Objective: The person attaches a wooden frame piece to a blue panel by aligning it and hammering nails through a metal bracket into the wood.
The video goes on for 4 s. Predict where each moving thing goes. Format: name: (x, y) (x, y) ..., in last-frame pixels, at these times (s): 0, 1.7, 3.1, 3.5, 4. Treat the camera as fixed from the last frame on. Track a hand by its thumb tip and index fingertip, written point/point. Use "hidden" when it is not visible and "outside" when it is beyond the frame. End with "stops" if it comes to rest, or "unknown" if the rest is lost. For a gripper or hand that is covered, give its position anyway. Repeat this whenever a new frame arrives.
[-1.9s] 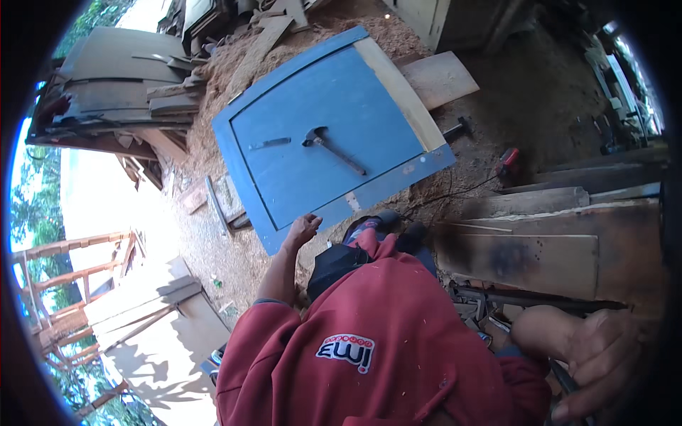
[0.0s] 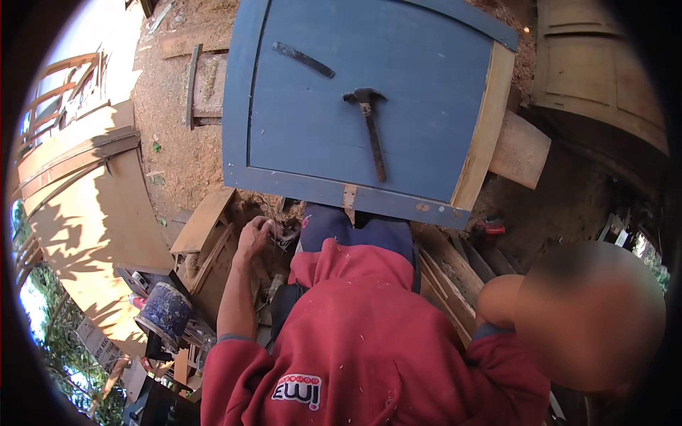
flat dark metal blade: (304, 60) (304, 60) (298, 67) (317, 57) (299, 2)
left hand: (269, 221)/(269, 222) (230, 182)/(238, 174) outside (293, 14)/outside (325, 12)/(317, 8)

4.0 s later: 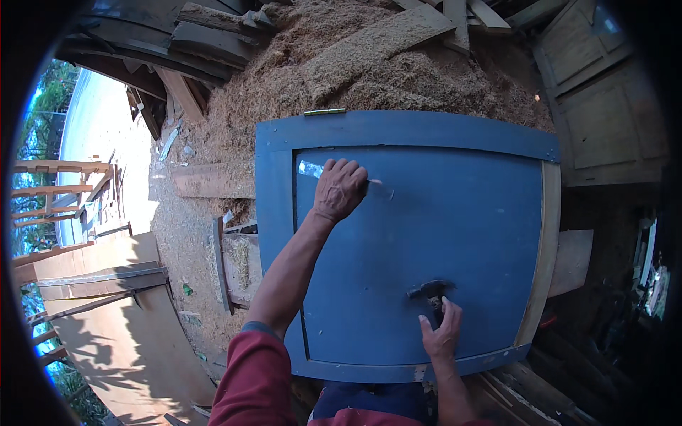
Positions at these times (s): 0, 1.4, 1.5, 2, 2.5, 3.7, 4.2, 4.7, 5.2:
claw hammer with dark handle: (435, 306) (393, 198) (399, 207) (390, 182) (389, 169) (374, 166) (391, 177) (390, 188) (372, 185)
flat dark metal blade: (335, 177) (316, 141) (323, 138) (317, 122) (311, 121) (309, 120) (307, 127) (307, 131) (305, 135)
left hand: (368, 184)/(358, 182) (333, 136)/(331, 137) (336, 134)/(334, 135) (335, 116)/(329, 117) (325, 116)/(325, 117) (326, 113)/(322, 116) (324, 120)/(319, 123) (325, 124)/(317, 127) (322, 131)/(316, 133)
right hand: (422, 317)/(442, 298) (364, 191)/(384, 172) (369, 198)/(388, 182) (368, 171)/(388, 154) (358, 163)/(377, 146) (356, 159)/(373, 135) (360, 169)/(381, 149) (359, 181)/(382, 161) (344, 179)/(365, 157)

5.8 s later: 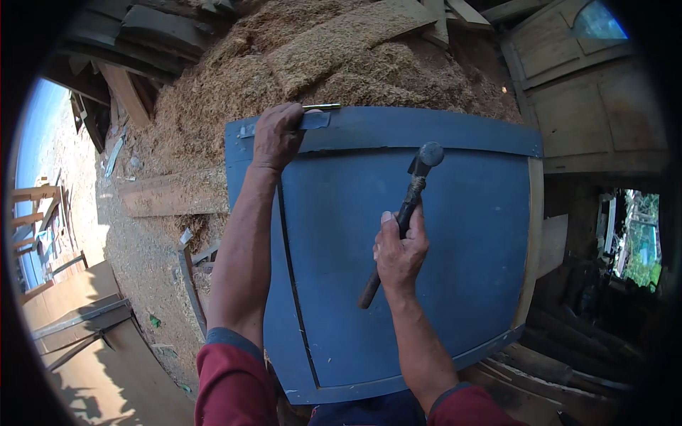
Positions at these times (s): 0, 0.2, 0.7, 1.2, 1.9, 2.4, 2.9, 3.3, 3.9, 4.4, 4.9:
claw hammer with dark handle: (404, 220) (374, 250) (438, 398) (490, 385) (514, 372) (552, 348) (546, 340) (553, 341) (547, 336) (538, 336) (541, 338)
flat dark metal blade: (283, 125) (252, 161) (349, 360) (504, 353) (526, 326) (525, 322) (524, 321) (525, 327) (526, 321) (525, 322) (517, 328)
left hand: (299, 123)/(293, 123) (287, 151)/(268, 160) (359, 360)/(351, 357) (512, 362)/(510, 352) (533, 326)/(533, 322) (531, 323)/(532, 320) (531, 322)/(532, 319) (531, 326)/(532, 323) (532, 322)/(533, 319) (532, 320)/(534, 318) (524, 328)/(525, 324)
right hand: (378, 220)/(400, 194) (363, 255)/(385, 220) (432, 393)/(439, 378) (485, 386)/(489, 384) (510, 371)/(510, 372) (550, 343)/(552, 339) (539, 340)/(540, 333) (551, 335)/(552, 328) (542, 335)/(543, 328) (537, 335)/(539, 326) (538, 338)/(538, 330)

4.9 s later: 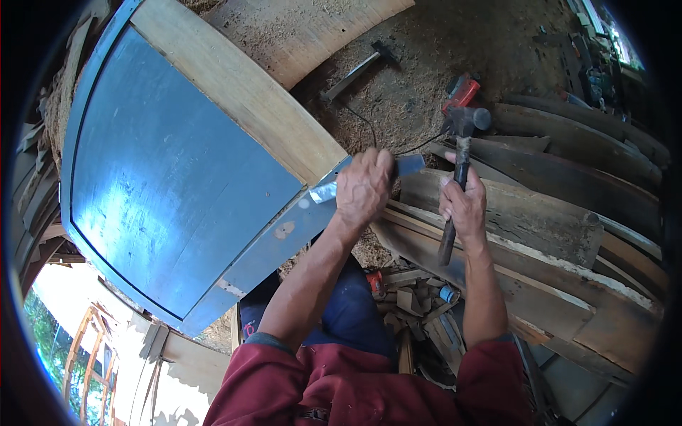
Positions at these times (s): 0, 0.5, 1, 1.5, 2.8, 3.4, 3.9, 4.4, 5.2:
claw hammer with dark handle: (459, 181) (415, 262) (404, 266) (399, 275) (407, 250) (254, 272) (237, 259) (377, 92) (349, 123)
flat dark metal blade: (367, 178) (297, 161) (295, 154) (292, 142) (189, 197) stops
left hand: (386, 171)/(379, 165) (333, 173)/(334, 141) (329, 169)/(333, 147) (323, 171)/(328, 149) (217, 190)/(196, 170) (232, 316)/(223, 309) (200, 282)/(191, 273) unknown
right hand: (443, 182)/(442, 162) (405, 259)/(409, 247) (394, 264)/(401, 259) (391, 271)/(398, 271) (395, 256)/(398, 239) (252, 281)/(252, 262) (246, 278)/(238, 252) (382, 131)/(385, 112) (345, 153)/(353, 130)

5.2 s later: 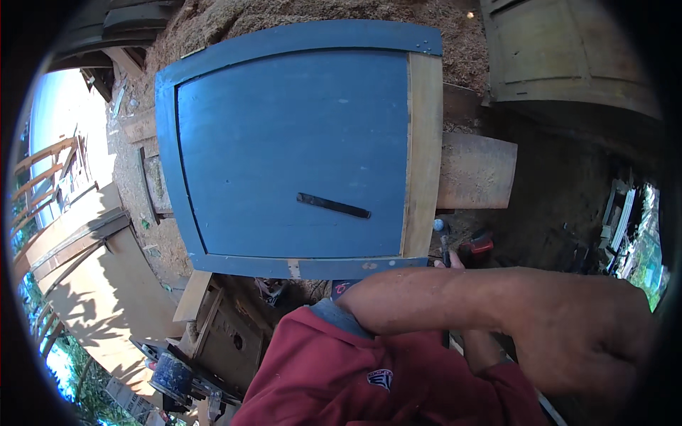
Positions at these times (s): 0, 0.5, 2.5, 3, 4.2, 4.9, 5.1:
claw hammer with dark handle: (445, 251) (441, 257) (523, 156) (513, 101) (522, 91) (529, 99) (509, 92)
flat dark metal blade: (334, 206) (334, 206) (470, 58) (464, 55) (467, 47) (463, 51) (461, 50)
left hand: (614, 366)/(612, 376) (344, 208)/(340, 206) (481, 58)/(476, 56) (475, 56)/(472, 54) (476, 44)/(473, 42) (474, 50)/(471, 49) (472, 49)/(469, 48)
right hand: (435, 262)/(443, 254) (437, 263)/(440, 251) (511, 160)/(513, 150) (501, 102)/(505, 93) (503, 88)/(508, 81) (513, 95)/(517, 90) (499, 92)/(505, 85)

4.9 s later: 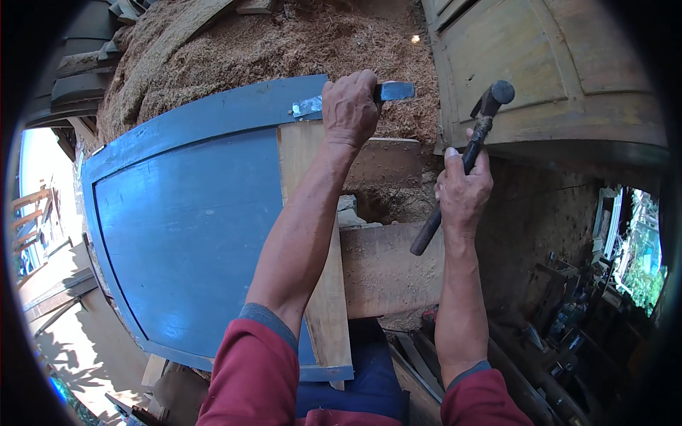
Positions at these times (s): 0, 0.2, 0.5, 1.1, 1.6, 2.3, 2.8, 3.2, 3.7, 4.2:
claw hammer with dark handle: (465, 165) (425, 161) (440, 164) (431, 166) (414, 166) (443, 238) (379, 276) (374, 284) (369, 294) (369, 294)
flat dark metal blade: (353, 99) (349, 98) (347, 101) (349, 100) (346, 102) (351, 121) (195, 278) (201, 276) stops
left hand: (378, 89)/(372, 90) (374, 89)/(368, 90) (372, 88)/(367, 90) (374, 89)/(368, 91) (374, 91)/(368, 94) (400, 111)/(379, 110) (214, 247)/(200, 249) (221, 244)/(205, 245) stops
right hand: (445, 152)/(456, 139) (420, 153)/(434, 136) (421, 156)/(432, 137) (421, 157)/(434, 139) (407, 159)/(418, 137) (433, 232)/(442, 212) (379, 267)/(396, 244) (296, 124)/(308, 110) (312, 113)/(320, 113) (311, 104)/(342, 62)

